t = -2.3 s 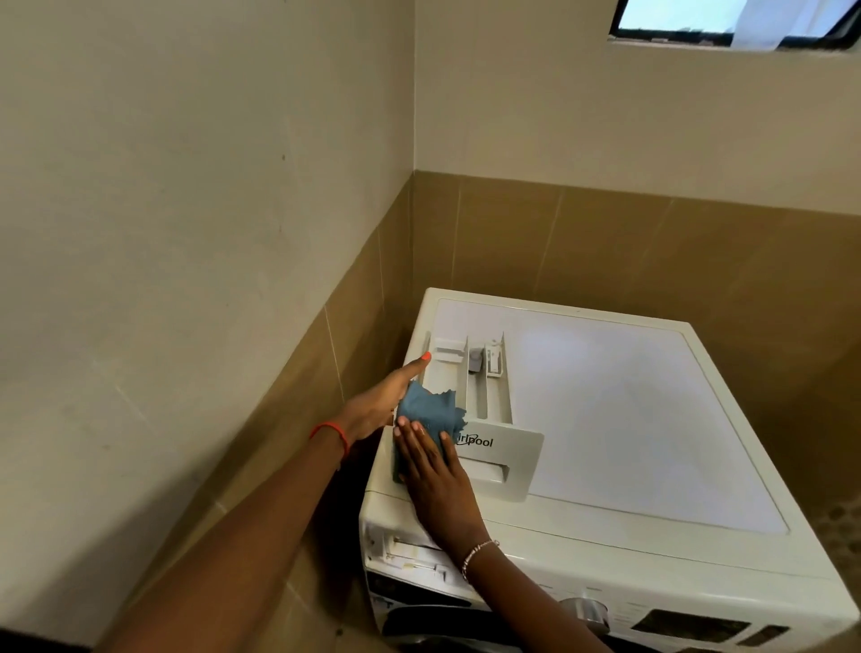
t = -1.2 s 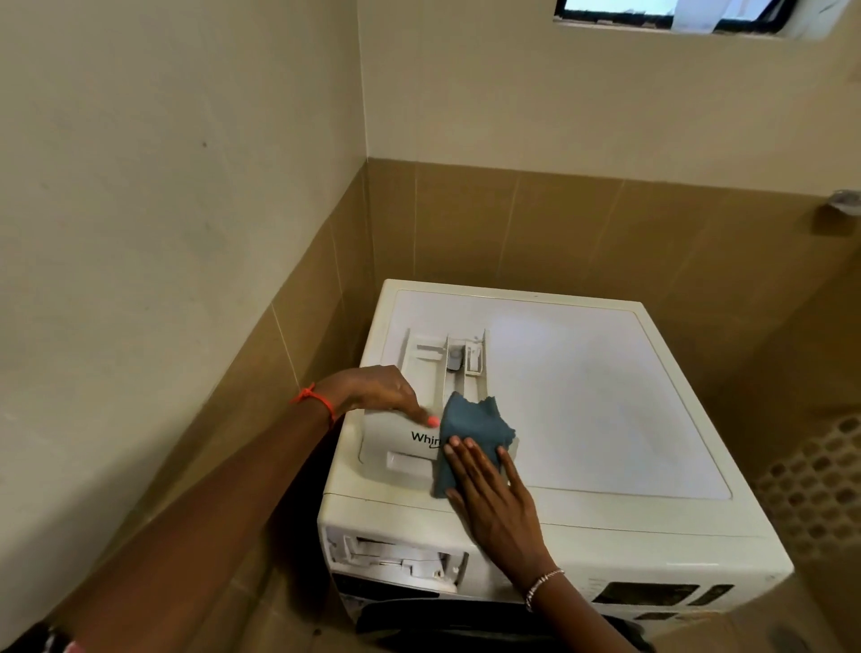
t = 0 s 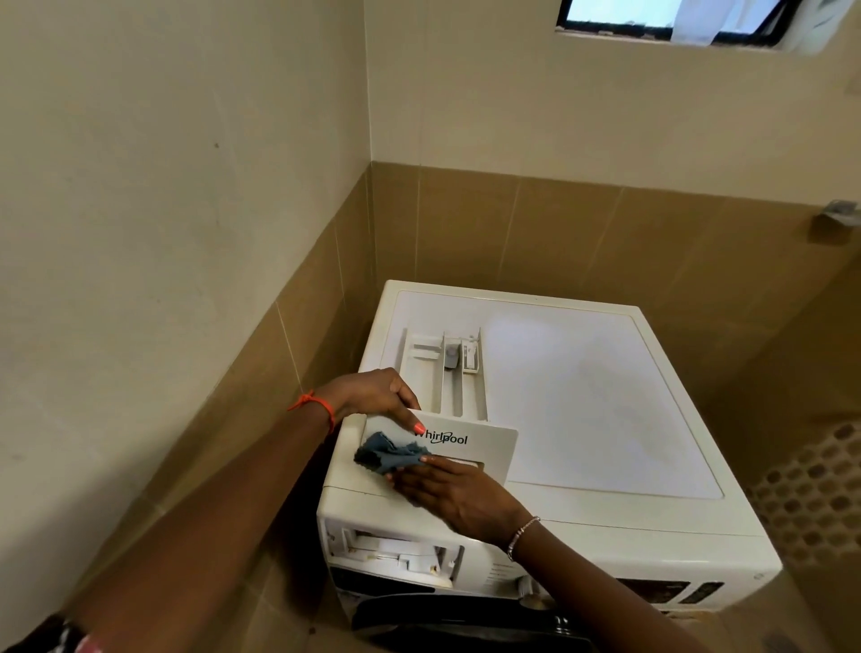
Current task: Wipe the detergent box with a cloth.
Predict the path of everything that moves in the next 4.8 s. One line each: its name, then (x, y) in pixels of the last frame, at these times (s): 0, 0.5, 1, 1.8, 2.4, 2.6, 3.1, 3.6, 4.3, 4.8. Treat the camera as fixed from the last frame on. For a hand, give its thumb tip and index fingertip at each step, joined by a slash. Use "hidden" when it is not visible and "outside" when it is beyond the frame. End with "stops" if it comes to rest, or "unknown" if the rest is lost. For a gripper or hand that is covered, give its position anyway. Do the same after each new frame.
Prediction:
white detergent drawer: (441, 404) (440, 404) (450, 426) (481, 420) (473, 420) (470, 420) stops
blue cloth: (390, 455) (479, 488) (600, 492) (441, 397) (425, 387) (428, 394) (504, 385) (555, 374) (420, 456) (479, 442)
left hand: (423, 430)/(423, 425) (420, 431)/(423, 425) (396, 431)/(405, 421) (421, 364)/(399, 350) (404, 364)/(387, 347) (406, 364)/(388, 346) (403, 368)/(388, 348) (399, 367)/(384, 348) stops
right hand: (432, 500)/(403, 481) (521, 516)/(493, 497) (628, 482)/(619, 462) (434, 427)/(418, 396) (401, 405)/(399, 370) (429, 390)/(425, 362) (510, 377)/(499, 371) (556, 371)/(544, 365) (412, 421)/(401, 387) (480, 417)/(462, 383)

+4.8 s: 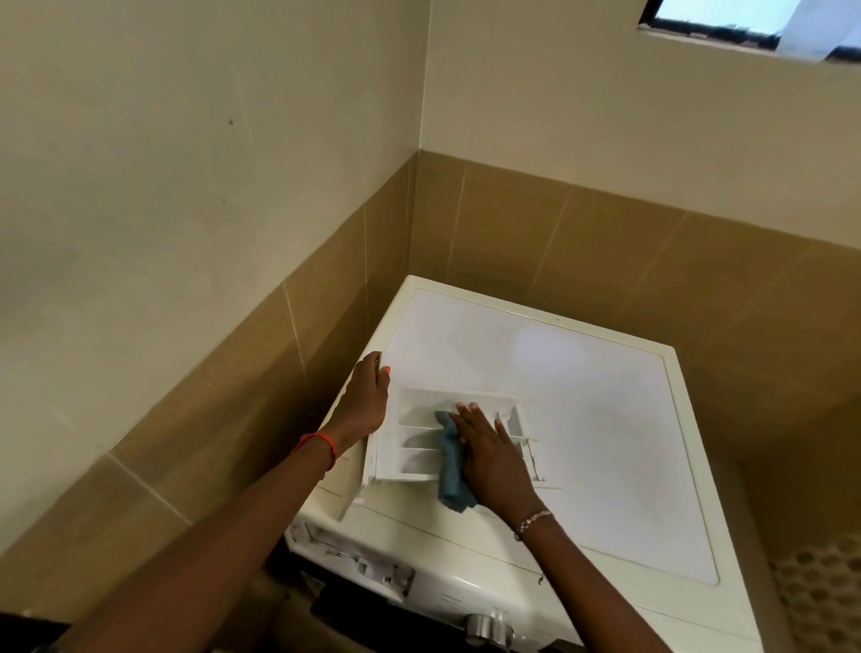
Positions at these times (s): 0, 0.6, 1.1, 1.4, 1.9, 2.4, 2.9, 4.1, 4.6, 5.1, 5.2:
white detergent drawer: (444, 439) (442, 438) (436, 438) (430, 446) (431, 448) (431, 446) (432, 452) (429, 452) (428, 458) stops
blue cloth: (453, 464) (521, 440) (547, 491) (569, 463) (408, 411) (454, 426) (484, 440) (424, 451) (504, 472) (372, 458) (378, 460)
right hand: (460, 439)/(449, 400) (479, 445)/(499, 414) (546, 466)/(530, 480) (575, 432)/(558, 438) (418, 445)/(398, 417) (490, 455)/(451, 436) (516, 435)/(492, 440) (458, 460)/(437, 448) (521, 445)/(503, 455) (395, 499)/(372, 477) (405, 494)/(386, 475)

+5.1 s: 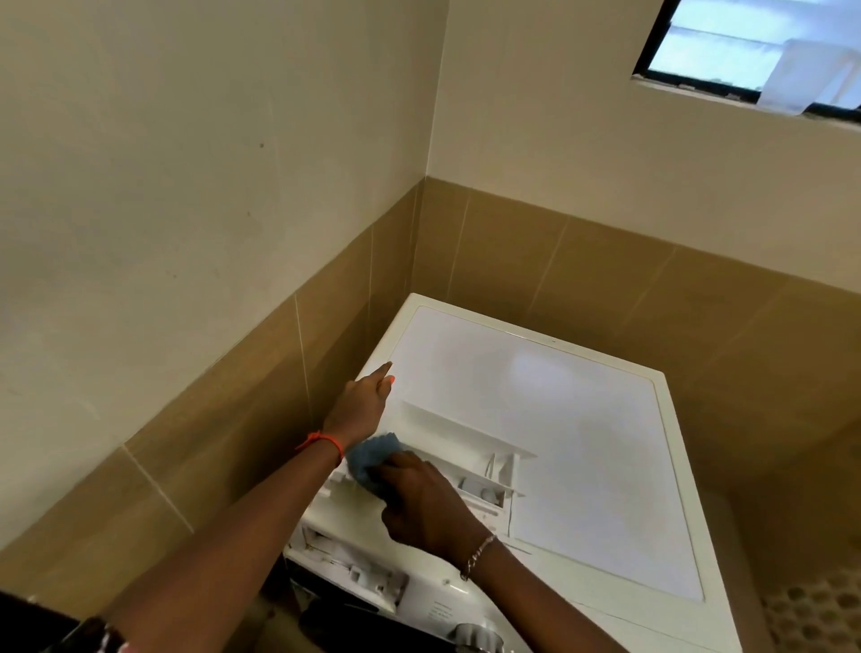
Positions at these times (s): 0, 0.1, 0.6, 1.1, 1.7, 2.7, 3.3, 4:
white detergent drawer: (428, 467) (427, 468) (427, 461) (426, 463) (436, 436) (432, 452) (431, 451) (438, 446)
blue cloth: (374, 462) (379, 463) (440, 485) (556, 528) (531, 476) (394, 391) (435, 409) (556, 480)
left hand: (388, 373)/(389, 359) (389, 372)/(389, 358) (387, 374)/(387, 361) (386, 372)/(377, 409) (354, 356)/(378, 361) (377, 360)/(383, 365) (386, 352)/(385, 343) (388, 348)/(389, 343)
right hand: (394, 502)/(373, 481) (404, 498)/(387, 479) (472, 520)/(441, 506) (554, 529)/(557, 521) (542, 488)/(529, 463) (379, 405)/(388, 360) (436, 427)/(431, 420) (556, 433)/(539, 459)

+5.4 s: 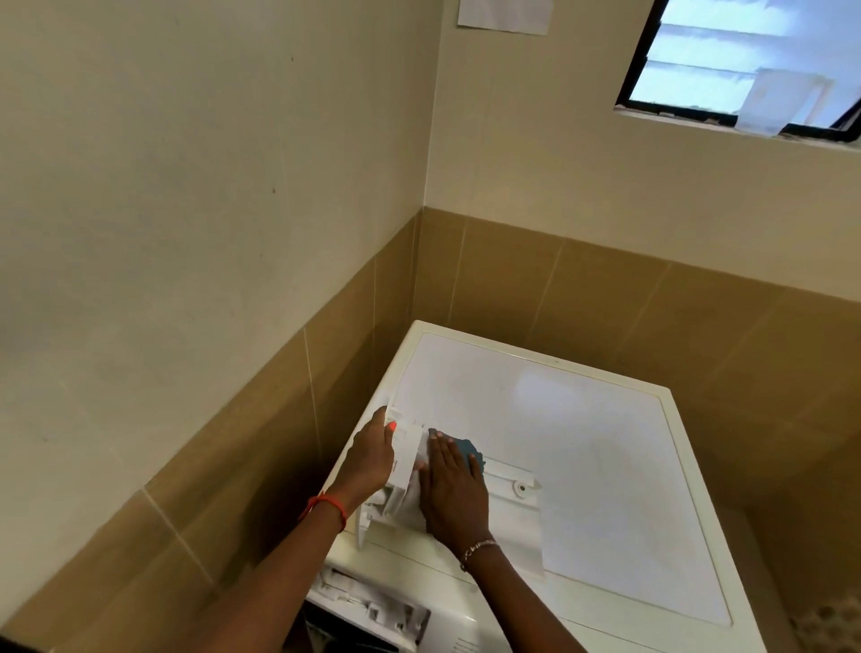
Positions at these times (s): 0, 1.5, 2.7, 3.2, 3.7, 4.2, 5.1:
blue cloth: (463, 452) (476, 474) (547, 495) (456, 463) (476, 469) (508, 434) (389, 448)
left hand: (392, 420)/(384, 400) (384, 418)/(377, 398) (380, 423)/(376, 402) (379, 430)/(373, 404) (379, 427)/(376, 410) (378, 415)/(382, 413) (375, 416)/(389, 420)
right hand: (429, 452)/(429, 455) (490, 505)/(466, 497) (542, 469)/(534, 467) (448, 426)/(438, 432) (466, 447)/(459, 463) (515, 415)/(510, 441) (360, 485)/(396, 428)

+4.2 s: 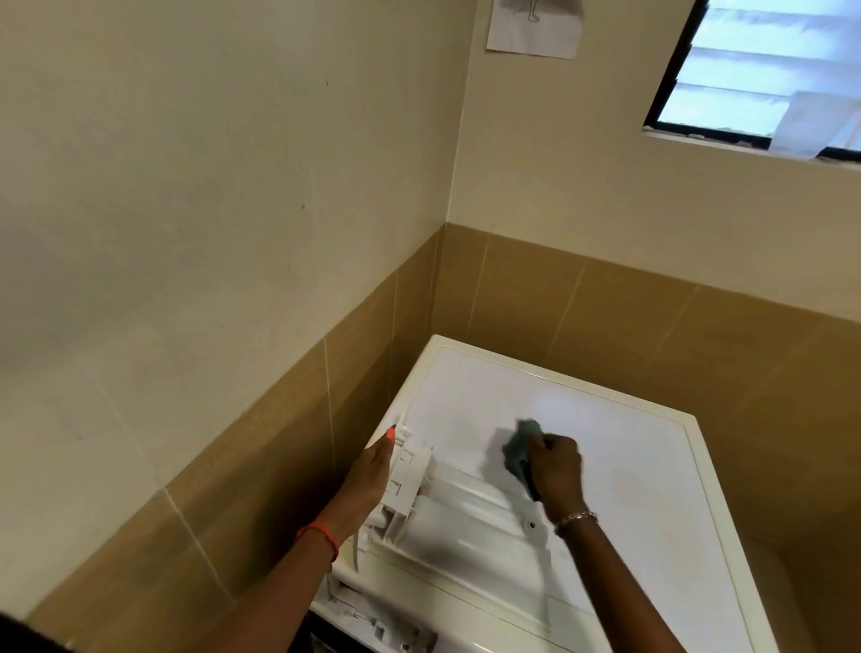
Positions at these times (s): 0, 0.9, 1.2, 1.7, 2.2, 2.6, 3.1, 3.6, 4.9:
white detergent drawer: (457, 525) (458, 531) (456, 529) (457, 526) (460, 526) (451, 512) (457, 496) (452, 507) (444, 501)
blue cloth: (523, 455) (403, 463) (402, 480) (513, 528) (553, 625) (550, 608) (593, 554) (588, 540) (523, 476)
left hand: (393, 430)/(398, 427) (391, 430)/(404, 435) (395, 433)/(403, 440) (400, 438)/(407, 440) (388, 489)/(392, 455) (385, 525)/(397, 482) (416, 390)/(403, 412) (448, 398)/(425, 401) (417, 405)/(413, 406)
right hand: (531, 436)/(526, 462) (373, 500)/(411, 444) (387, 530)/(402, 462) (528, 592)/(518, 527) (549, 608)/(552, 575) (530, 576)/(539, 569) (553, 499)/(570, 513) (561, 512)/(559, 521) (515, 459)/(512, 451)

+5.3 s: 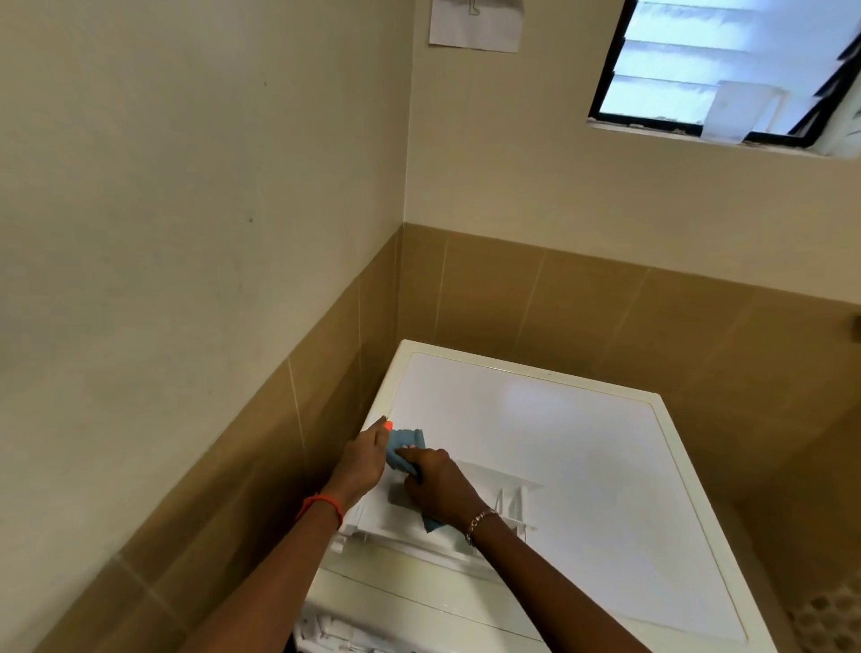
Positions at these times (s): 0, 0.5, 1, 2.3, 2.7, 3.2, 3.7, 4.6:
blue cloth: (406, 452) (413, 470) (486, 501) (492, 391) (504, 368) (526, 348) (525, 360) hidden
left hand: (385, 423)/(389, 419) (387, 424)/(384, 414) (389, 425)/(389, 420) (460, 363)/(465, 342) (462, 371)/(474, 352) (483, 352)/(491, 320) (487, 344)/(492, 334) outside
right hand: (407, 471)/(394, 451) (418, 477)/(414, 471) (489, 491)/(485, 487) (539, 401)/(521, 389) (541, 330)/(539, 335) (571, 336)/(554, 320) (587, 361)/(581, 348) unknown

